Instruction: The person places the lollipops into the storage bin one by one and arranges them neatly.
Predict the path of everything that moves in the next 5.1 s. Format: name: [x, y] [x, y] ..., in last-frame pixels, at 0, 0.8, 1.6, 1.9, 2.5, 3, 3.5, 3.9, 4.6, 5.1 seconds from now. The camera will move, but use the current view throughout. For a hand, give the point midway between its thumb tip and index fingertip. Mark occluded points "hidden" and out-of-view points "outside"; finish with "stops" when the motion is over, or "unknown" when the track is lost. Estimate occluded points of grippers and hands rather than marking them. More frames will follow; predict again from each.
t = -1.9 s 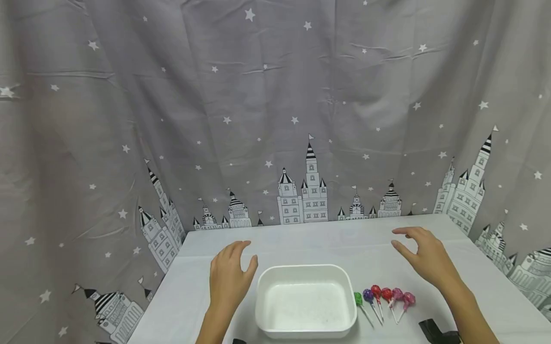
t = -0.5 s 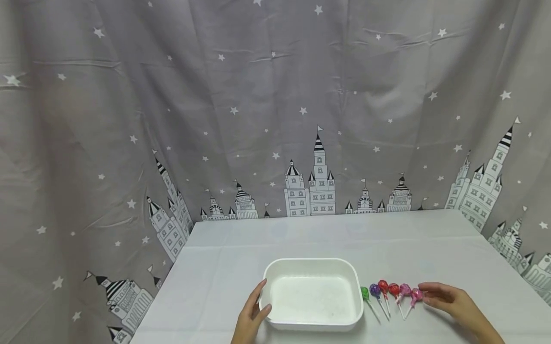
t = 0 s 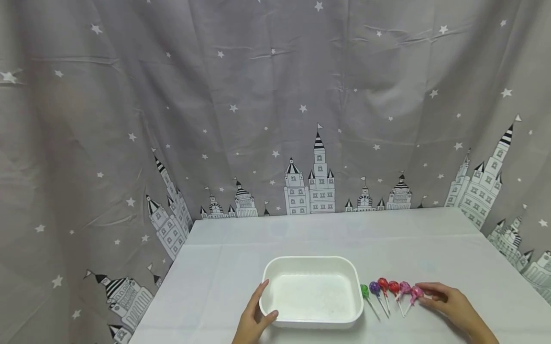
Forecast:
pink lollipop: [417, 293] [417, 294] [421, 296] [413, 288] [371, 256] [325, 252] [293, 263] [285, 274] [284, 280] [281, 282]
right hand: [406, 291] [405, 291] [409, 294] [400, 284] [359, 254] [314, 252] [283, 262] [275, 273] [274, 281] [272, 281]

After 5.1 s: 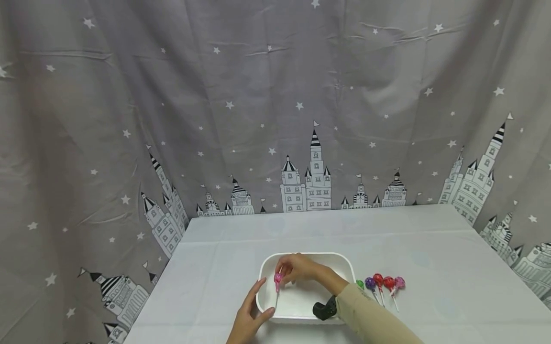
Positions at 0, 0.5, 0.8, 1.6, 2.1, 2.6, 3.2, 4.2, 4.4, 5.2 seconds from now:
right hand: [269, 278] [267, 280] [266, 281] [266, 280] [273, 265] [318, 242] [372, 244] [388, 276] stops

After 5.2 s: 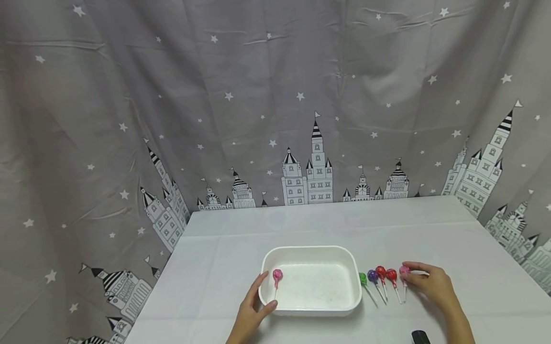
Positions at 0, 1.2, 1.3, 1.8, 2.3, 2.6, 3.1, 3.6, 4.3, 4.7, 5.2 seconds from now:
pink lollipop: [405, 271] [383, 250] [377, 246] [334, 231] [295, 242] [290, 251] [287, 263] [286, 271] stops
right hand: [391, 269] [369, 249] [363, 246] [321, 233] [284, 243] [278, 252] [275, 265] [274, 272] stops

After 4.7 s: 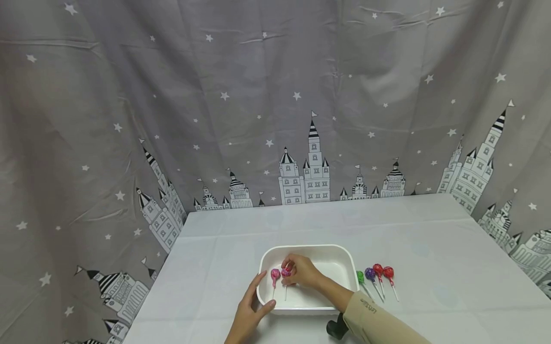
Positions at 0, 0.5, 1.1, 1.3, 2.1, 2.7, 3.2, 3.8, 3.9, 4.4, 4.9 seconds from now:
right hand: [273, 274] [272, 275] [273, 270] [273, 267] [335, 226] [380, 242] [379, 259] [375, 273] stops

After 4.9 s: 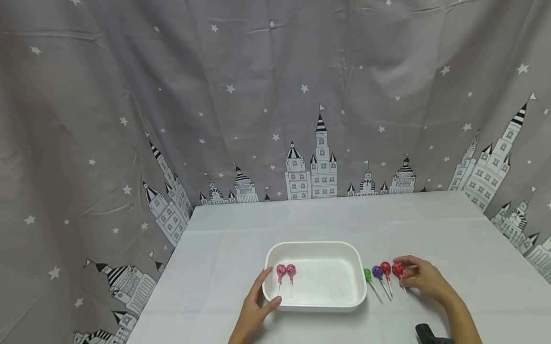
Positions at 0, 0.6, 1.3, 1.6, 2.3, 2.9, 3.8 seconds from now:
red lollipop: [398, 269] [391, 246] [351, 225] [333, 227] [303, 250] [299, 264] [300, 269]
right hand: [385, 271] [378, 245] [338, 227] [321, 229] [291, 252] [288, 266] [289, 271]

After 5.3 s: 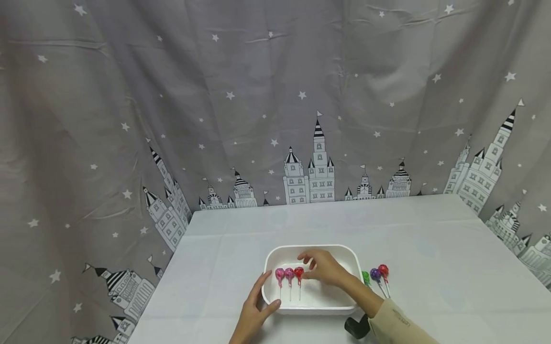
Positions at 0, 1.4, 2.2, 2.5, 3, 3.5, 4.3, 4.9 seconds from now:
red lollipop: [383, 270] [383, 270] [383, 270] [385, 270] [385, 257] [373, 247] [334, 244] [313, 256]
right hand: [290, 266] [377, 264] [373, 275] [374, 275] [374, 262] [363, 252] [324, 249] [304, 262]

